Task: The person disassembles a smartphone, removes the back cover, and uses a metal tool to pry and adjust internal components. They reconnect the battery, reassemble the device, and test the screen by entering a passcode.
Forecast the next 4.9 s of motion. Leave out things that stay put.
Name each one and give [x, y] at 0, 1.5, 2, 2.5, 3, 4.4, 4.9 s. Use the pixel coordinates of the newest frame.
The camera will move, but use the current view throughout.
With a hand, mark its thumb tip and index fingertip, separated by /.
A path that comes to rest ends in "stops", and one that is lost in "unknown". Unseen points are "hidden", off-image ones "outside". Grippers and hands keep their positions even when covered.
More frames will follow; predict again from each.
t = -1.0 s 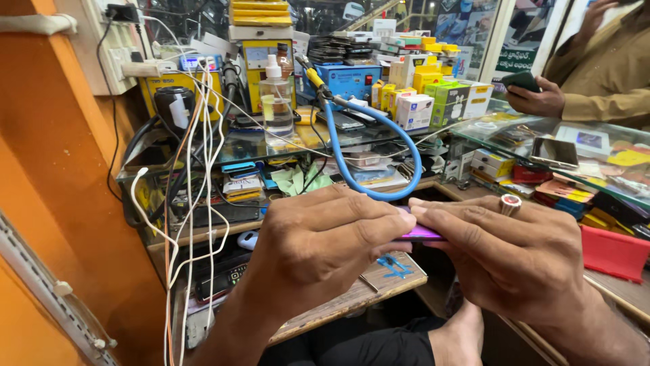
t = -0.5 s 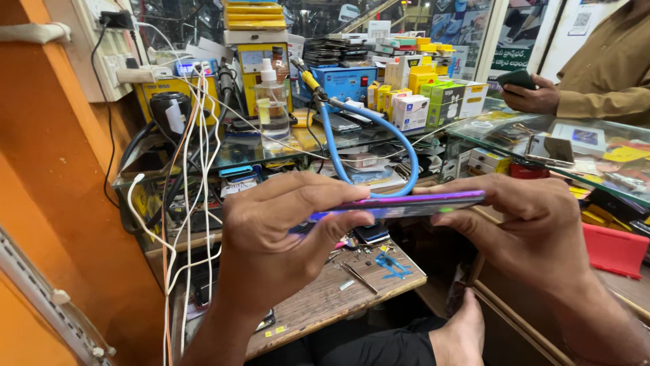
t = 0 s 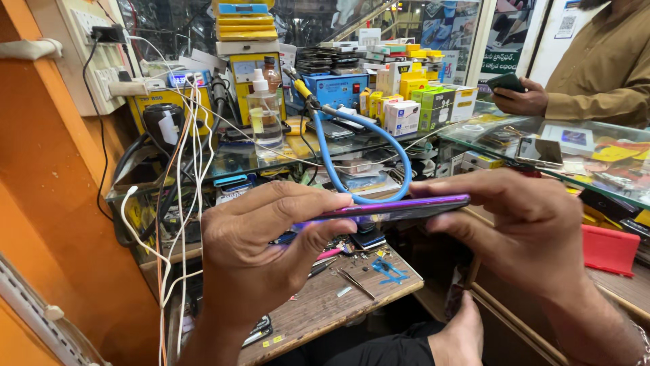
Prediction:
purple smartphone: [371, 215] [368, 214] [384, 218] [382, 209] [354, 211] [340, 217] [354, 235]
left hand: [351, 222]/[342, 196] [333, 230]/[324, 205] [342, 236]/[334, 211] [394, 262]/[371, 203] [397, 241]/[375, 213] [258, 229]/[282, 198] [369, 256]/[354, 234]
right hand: [433, 218]/[434, 185] [438, 215]/[439, 187] [437, 207]/[443, 191] [407, 214]/[410, 183] [414, 217]/[395, 190] [389, 225]/[395, 199] [382, 242]/[389, 213]

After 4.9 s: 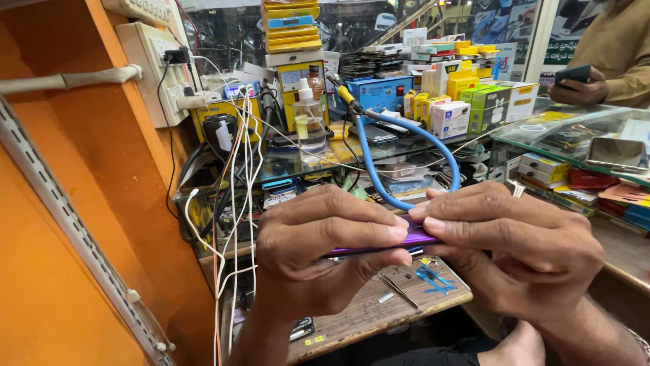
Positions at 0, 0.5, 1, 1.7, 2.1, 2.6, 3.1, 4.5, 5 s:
purple smartphone: [396, 238] [391, 231] [388, 229] [385, 198] [353, 235] [339, 254] [338, 256] [320, 227] [321, 227]
left hand: [410, 258]/[396, 237] [381, 252]/[360, 226] [371, 247]/[354, 224] [353, 207]/[345, 193] [357, 241]/[351, 222] [344, 251]/[333, 237] [343, 247]/[332, 235] [390, 219]/[394, 207] [391, 224]/[398, 212]
right hand: [424, 245]/[431, 218] [444, 243]/[451, 207] [446, 255]/[448, 195] [431, 214]/[435, 188] [379, 239]/[383, 202] [370, 266]/[378, 243] [370, 262]/[380, 238] unknown

